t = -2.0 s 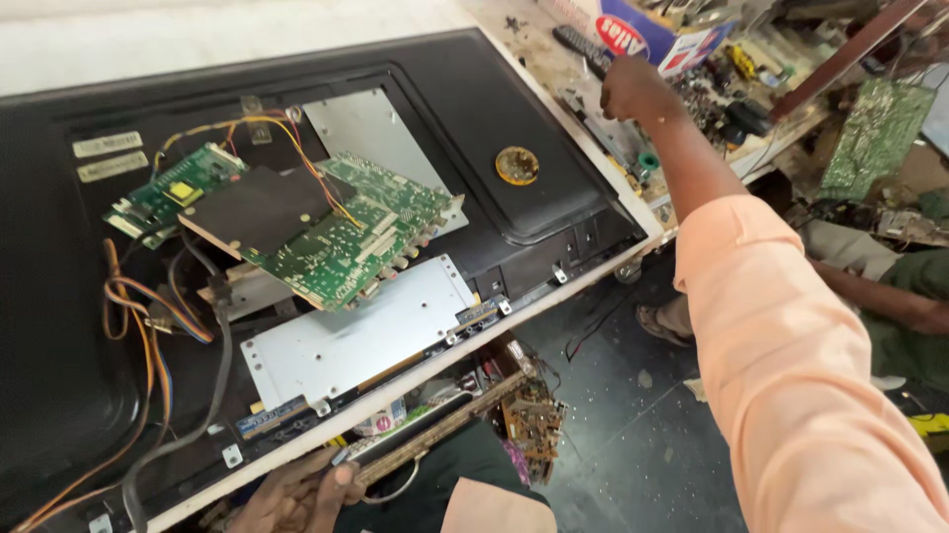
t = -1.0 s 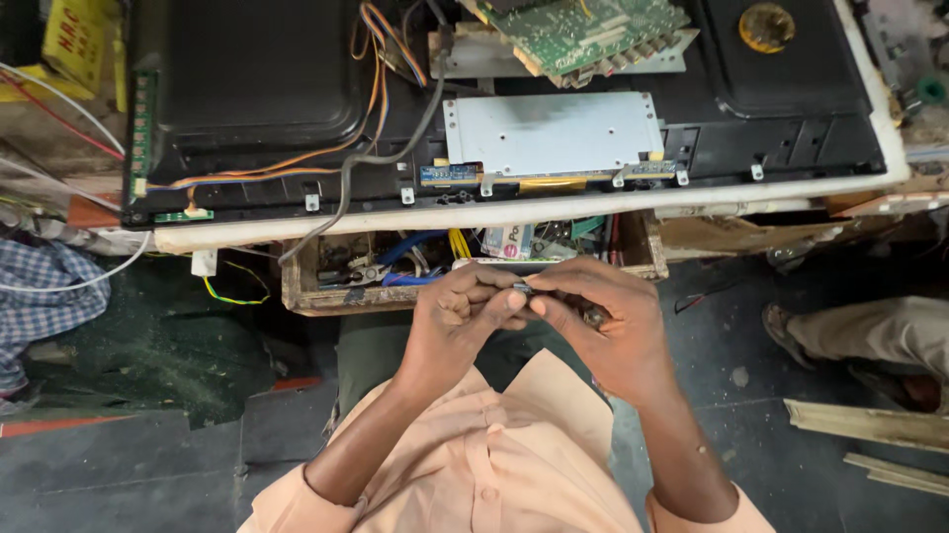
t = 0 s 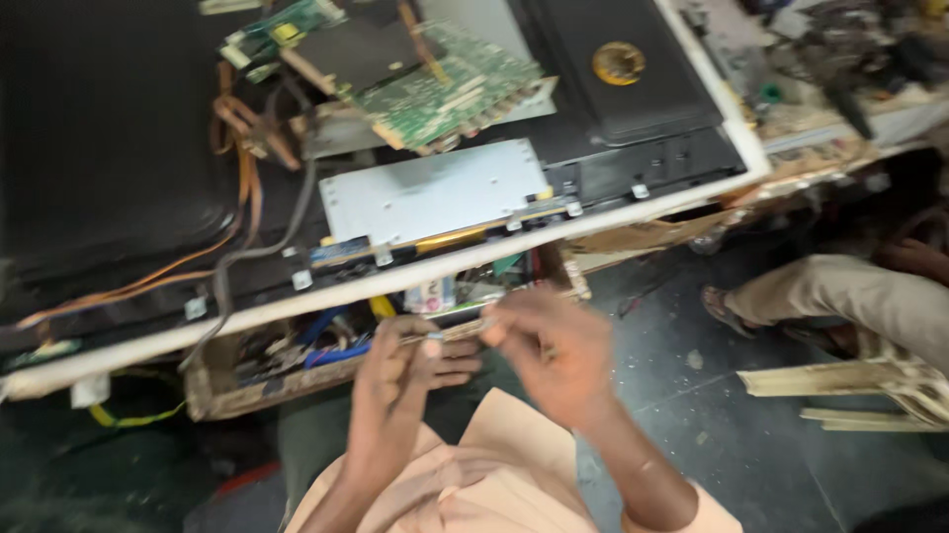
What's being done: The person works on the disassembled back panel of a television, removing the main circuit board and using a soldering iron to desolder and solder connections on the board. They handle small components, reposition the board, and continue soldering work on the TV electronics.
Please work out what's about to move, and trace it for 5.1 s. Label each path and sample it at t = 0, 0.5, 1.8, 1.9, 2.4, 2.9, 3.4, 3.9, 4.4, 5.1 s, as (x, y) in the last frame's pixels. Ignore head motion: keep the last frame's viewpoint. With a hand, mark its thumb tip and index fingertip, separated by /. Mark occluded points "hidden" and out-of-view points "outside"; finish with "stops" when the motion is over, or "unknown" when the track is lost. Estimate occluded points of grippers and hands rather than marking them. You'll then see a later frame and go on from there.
round yellow flux tin: (618, 64) (618, 64) (611, 65) (607, 64) (471, 341) (441, 351) (428, 363) (431, 363) stops
small black electronic component: (437, 336) (405, 361) hidden hidden (380, 358) (401, 349) (401, 341) (406, 346) (403, 343) (408, 350)
left hand: (426, 346)/(433, 333) (387, 347)/(397, 343) (403, 363)/(409, 359) (395, 362)/(402, 363) (400, 364)/(409, 358) (405, 356)/(396, 334) (394, 352)/(398, 321) (395, 358)/(405, 324) stops
right hand: (499, 328)/(501, 314) (792, 44)/(780, 38) (609, 90)/(634, 40) (606, 90)/(630, 36) (480, 373)/(486, 296) (456, 388)/(465, 303) (446, 395)/(447, 307) (452, 387)/(447, 311) (456, 384)/(447, 319) (464, 380)/(455, 315)

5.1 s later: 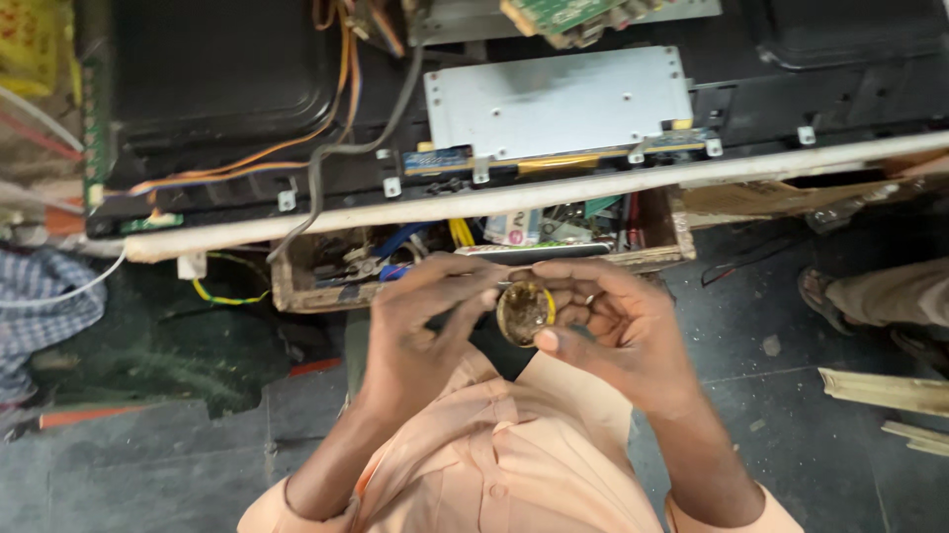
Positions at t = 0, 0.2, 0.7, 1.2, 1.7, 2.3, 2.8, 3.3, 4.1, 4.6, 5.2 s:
round yellow flux tin: (525, 312) (689, 200) (830, 4) stops
small black electronic component: (498, 287) (468, 272) (463, 268) (465, 265) (462, 256) (469, 268) stops
left hand: (478, 293)/(494, 265) (459, 281)/(467, 256) (452, 279)/(463, 254) (452, 272)/(466, 247) (455, 257)/(469, 240) (463, 271)/(476, 256) stops
right hand: (552, 330)/(554, 259) (704, 227)/(734, 166) (888, 57)/(935, 18) (909, 270)/(927, 272) (900, 310)/(906, 314) (659, 254)/(641, 269) (650, 251)/(635, 260) stops

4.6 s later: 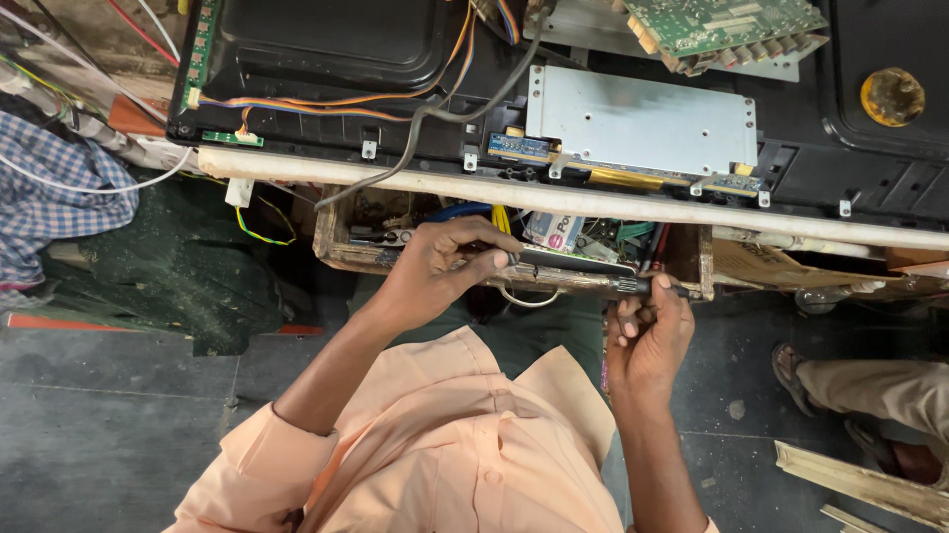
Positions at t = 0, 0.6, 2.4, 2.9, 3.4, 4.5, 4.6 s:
small black electronic component: (512, 256) (511, 258) (503, 250) (492, 244) (511, 262) (527, 295) (527, 296)
left hand: (505, 260)/(518, 249) (505, 260)/(517, 250) (496, 263)/(504, 245) (497, 253)/(511, 236) (504, 273)/(513, 251) (528, 273)/(513, 299) (527, 270)/(509, 297)

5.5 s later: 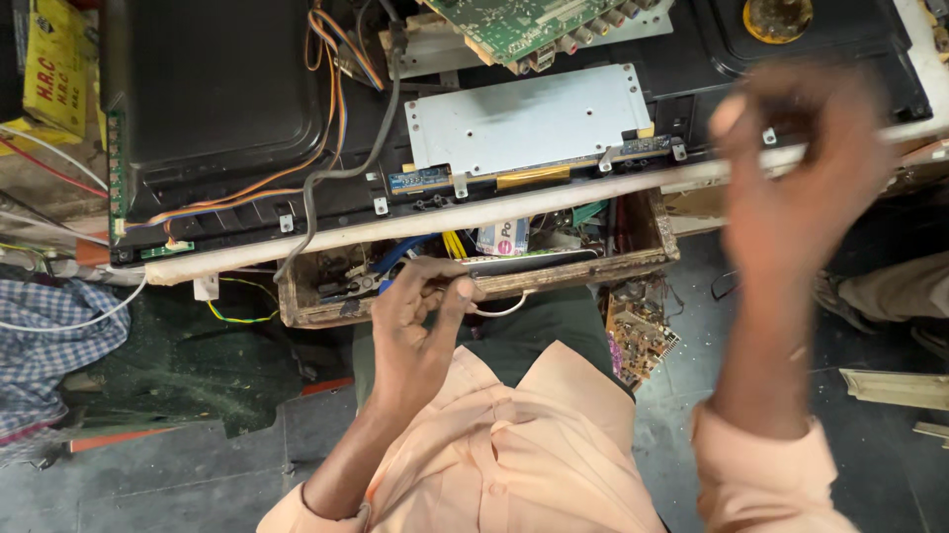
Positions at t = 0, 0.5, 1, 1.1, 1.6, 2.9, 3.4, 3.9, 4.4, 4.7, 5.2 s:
round yellow flux tin: (777, 18) (791, 23) (506, 316) (504, 317) (508, 314) (512, 311) (516, 313) (515, 314) (513, 316) (513, 316) (722, 113)
small black electronic component: (466, 274) (468, 270) (479, 287) (484, 290) (490, 295) (496, 301) (499, 300) (499, 304) (500, 306) (501, 307) (429, 269)
left hand: (468, 286)/(466, 276) (463, 280)/(460, 263) (477, 297)/(474, 274) (480, 299)/(478, 275) (483, 300)/(489, 275) (482, 315)/(487, 293) (483, 329)/(495, 306) (482, 327)/(492, 309) (480, 322)/(492, 302) (478, 323)/(491, 303) (418, 281)/(414, 256)
right hand: (728, 134)/(732, 118) (772, 80)/(797, 76) (514, 345)/(527, 252) (511, 346)/(523, 253) (517, 334)/(528, 251) (516, 336)/(534, 249) (514, 339)/(538, 244) (514, 339)/(536, 246) (514, 341)/(537, 249) (513, 343)/(535, 249) (714, 140)/(791, 56)

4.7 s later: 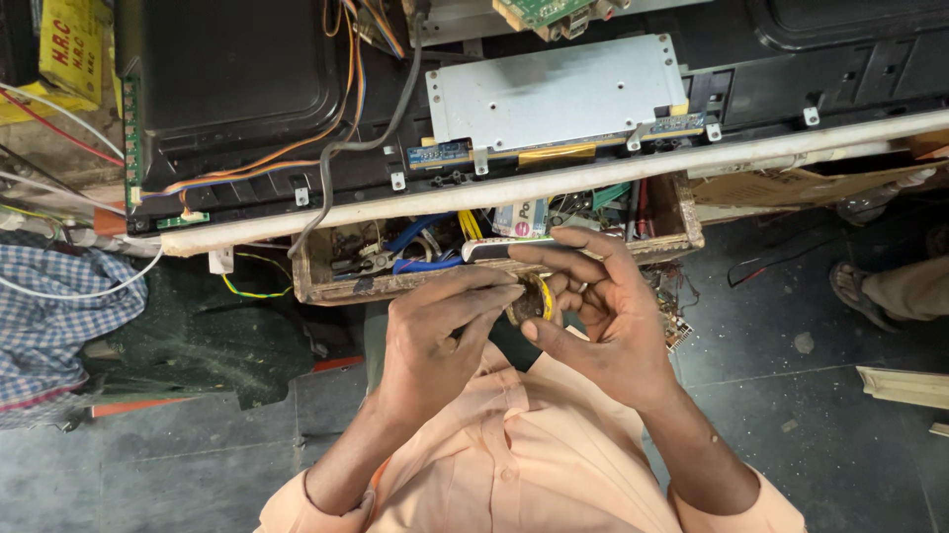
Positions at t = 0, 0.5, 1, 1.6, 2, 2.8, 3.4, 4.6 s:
round yellow flux tin: (532, 301) (766, 96) (783, 15) stops
small black electronic component: (520, 290) (449, 249) (516, 114) outside outside outside outside outside
green main circuit board: (558, 13) (558, 13) (558, 13) (554, 22) (564, 4) outside outside outside
left hand: (496, 306)/(510, 286) (437, 260)/(434, 235) (506, 137)/(499, 79) (487, 65)/(507, 16) outside outside outside outside
right hand: (531, 328)/(557, 232) (760, 119)/(853, 28) (748, 51)/outside (706, 7)/outside outside outside outside outside

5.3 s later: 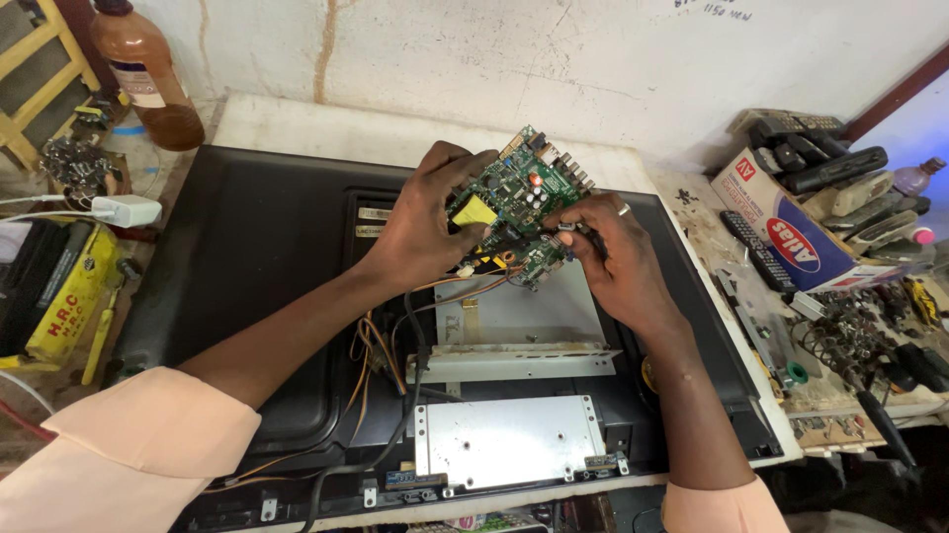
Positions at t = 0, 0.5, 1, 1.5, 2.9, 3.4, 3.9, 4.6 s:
small black electronic component: (566, 227) (567, 220) (570, 219) (569, 214) (562, 208) (554, 215) (560, 221) (560, 221)
left hand: (481, 229)/(495, 153) (483, 230)/(497, 152) (487, 230)/(500, 150) (490, 225)/(504, 149) (488, 216)/(507, 143) (483, 222)/(507, 150) (496, 230)/(507, 182) (504, 233)/(511, 186)
right hand: (564, 233)/(561, 216) (567, 229)/(571, 214) (569, 229)/(574, 208) (572, 222)/(575, 210) (568, 215)/(567, 198) (560, 222)/(562, 204) (564, 232)/(569, 213) (563, 232)/(568, 217)

